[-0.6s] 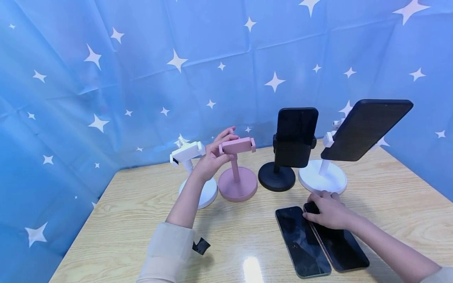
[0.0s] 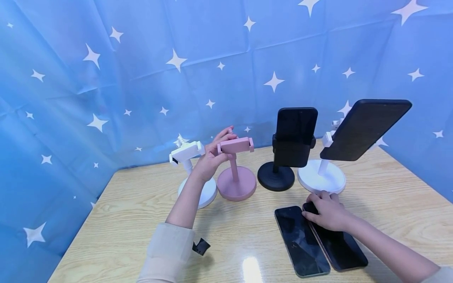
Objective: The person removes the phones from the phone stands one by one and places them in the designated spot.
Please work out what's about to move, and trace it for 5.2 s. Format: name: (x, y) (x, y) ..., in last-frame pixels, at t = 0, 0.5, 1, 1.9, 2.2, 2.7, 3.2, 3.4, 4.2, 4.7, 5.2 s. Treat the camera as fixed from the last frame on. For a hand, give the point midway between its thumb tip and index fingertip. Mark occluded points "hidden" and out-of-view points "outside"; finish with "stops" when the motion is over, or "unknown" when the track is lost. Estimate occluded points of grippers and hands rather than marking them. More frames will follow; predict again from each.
black phone stand: (276, 169) (276, 169) (276, 169) (276, 169) (276, 169) (276, 169) (279, 172) (280, 173) (279, 177) (279, 183) (268, 197)
black smartphone: (295, 138) (295, 138) (295, 138) (295, 138) (295, 138) (295, 138) (294, 137) (294, 139) (290, 144) (289, 149) (280, 158)
left hand: (240, 147) (240, 147) (239, 144) (244, 167) (269, 159) (279, 137) (281, 139) (281, 141) (278, 146) (274, 152) (264, 163)
right hand: (311, 210) (312, 210) (312, 211) (317, 197) (316, 165) (318, 139) (317, 137) (315, 139) (312, 146) (312, 153) (304, 161)

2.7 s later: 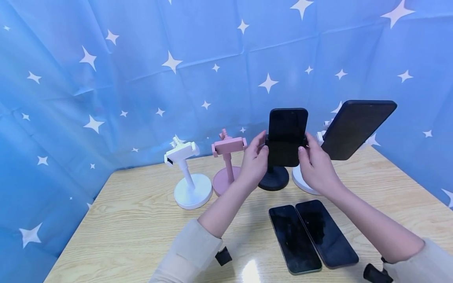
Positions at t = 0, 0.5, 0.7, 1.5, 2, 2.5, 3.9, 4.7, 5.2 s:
black phone stand: (273, 171) (272, 172) (273, 173) (272, 176) (272, 182) (260, 196) (245, 227) stops
black smartphone: (287, 137) (287, 138) (286, 139) (283, 144) (281, 149) (271, 158) (260, 188) (262, 191) (261, 192)
left hand: (272, 137) (274, 139) (274, 141) (270, 146) (266, 151) (256, 163) (245, 194) (244, 198) (244, 185)
right hand: (309, 139) (308, 137) (306, 139) (303, 146) (303, 152) (294, 161) (283, 187) (285, 192) (289, 170)

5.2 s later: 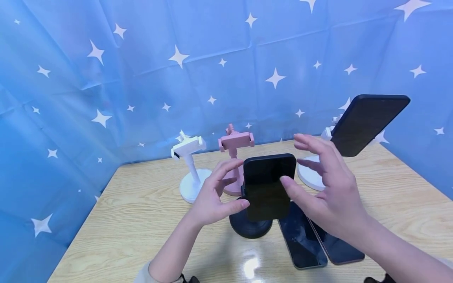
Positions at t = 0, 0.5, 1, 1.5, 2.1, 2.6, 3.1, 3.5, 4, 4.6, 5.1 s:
black phone stand: (251, 222) (249, 219) (248, 219) (247, 218) (247, 218) (245, 218) (245, 217) (244, 218) (243, 219) (245, 217) (249, 212)
black smartphone: (268, 187) (259, 183) (254, 179) (251, 178) (253, 180) (255, 183) (254, 185) (256, 188) (261, 192) (273, 201) (318, 214)
left hand: (252, 181) (267, 188) (259, 195) (259, 194) (260, 197) (260, 197) (260, 198) (260, 200) (261, 195) (265, 191) (271, 191)
right hand: (296, 167) (249, 173) (251, 166) (249, 165) (250, 170) (248, 173) (247, 176) (249, 177) (249, 177) (259, 186) (304, 196)

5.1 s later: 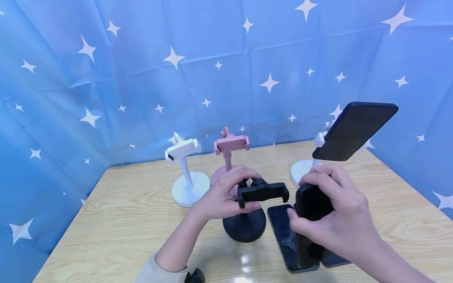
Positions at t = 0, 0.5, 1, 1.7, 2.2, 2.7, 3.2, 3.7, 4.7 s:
black phone stand: (245, 215) (247, 214) (250, 213) (252, 204) (263, 186) (271, 174) (273, 169) (274, 168) (269, 164)
black smartphone: (313, 216) (356, 241) (372, 248) (380, 248) (378, 247) (374, 243) (374, 241) (369, 238) (354, 230)
left hand: (267, 194) (266, 193) (268, 190) (273, 177) (286, 159) (297, 145) (300, 141) (302, 143) (288, 137)
right hand: (300, 198) (336, 208) (349, 214) (357, 213) (354, 214) (348, 214) (348, 214) (344, 211) (328, 202)

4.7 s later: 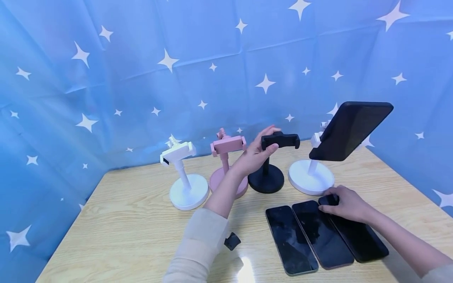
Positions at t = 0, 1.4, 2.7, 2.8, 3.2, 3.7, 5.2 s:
white phone stand: (313, 167) (313, 167) (313, 167) (324, 176) (324, 175) (322, 175) (257, 205)
large black smartphone: (350, 130) (350, 130) (350, 130) (351, 131) (353, 132) (353, 134) (295, 155)
left hand: (284, 138) (283, 134) (322, 141) (324, 140) (325, 142) (324, 143) (266, 167)
right hand: (327, 203) (331, 201) (367, 150) (365, 147) (363, 148) (365, 150) (306, 172)

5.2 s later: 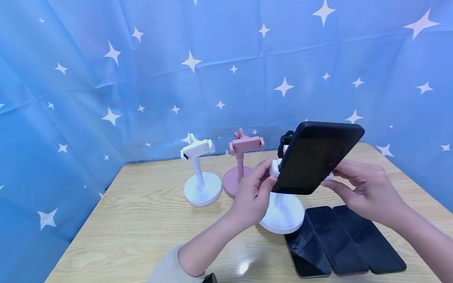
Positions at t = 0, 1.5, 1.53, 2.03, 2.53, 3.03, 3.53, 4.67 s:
white phone stand: (280, 200) (251, 224) (251, 224) (250, 227) (247, 229) (243, 227) (242, 226) (243, 236)
large black smartphone: (316, 156) (274, 189) (274, 189) (276, 191) (276, 188) (264, 187) (261, 186) (269, 194)
left hand: (285, 168) (250, 201) (251, 201) (250, 202) (267, 194) (264, 198) (260, 200) (260, 206)
right hand: (327, 174) (287, 204) stops

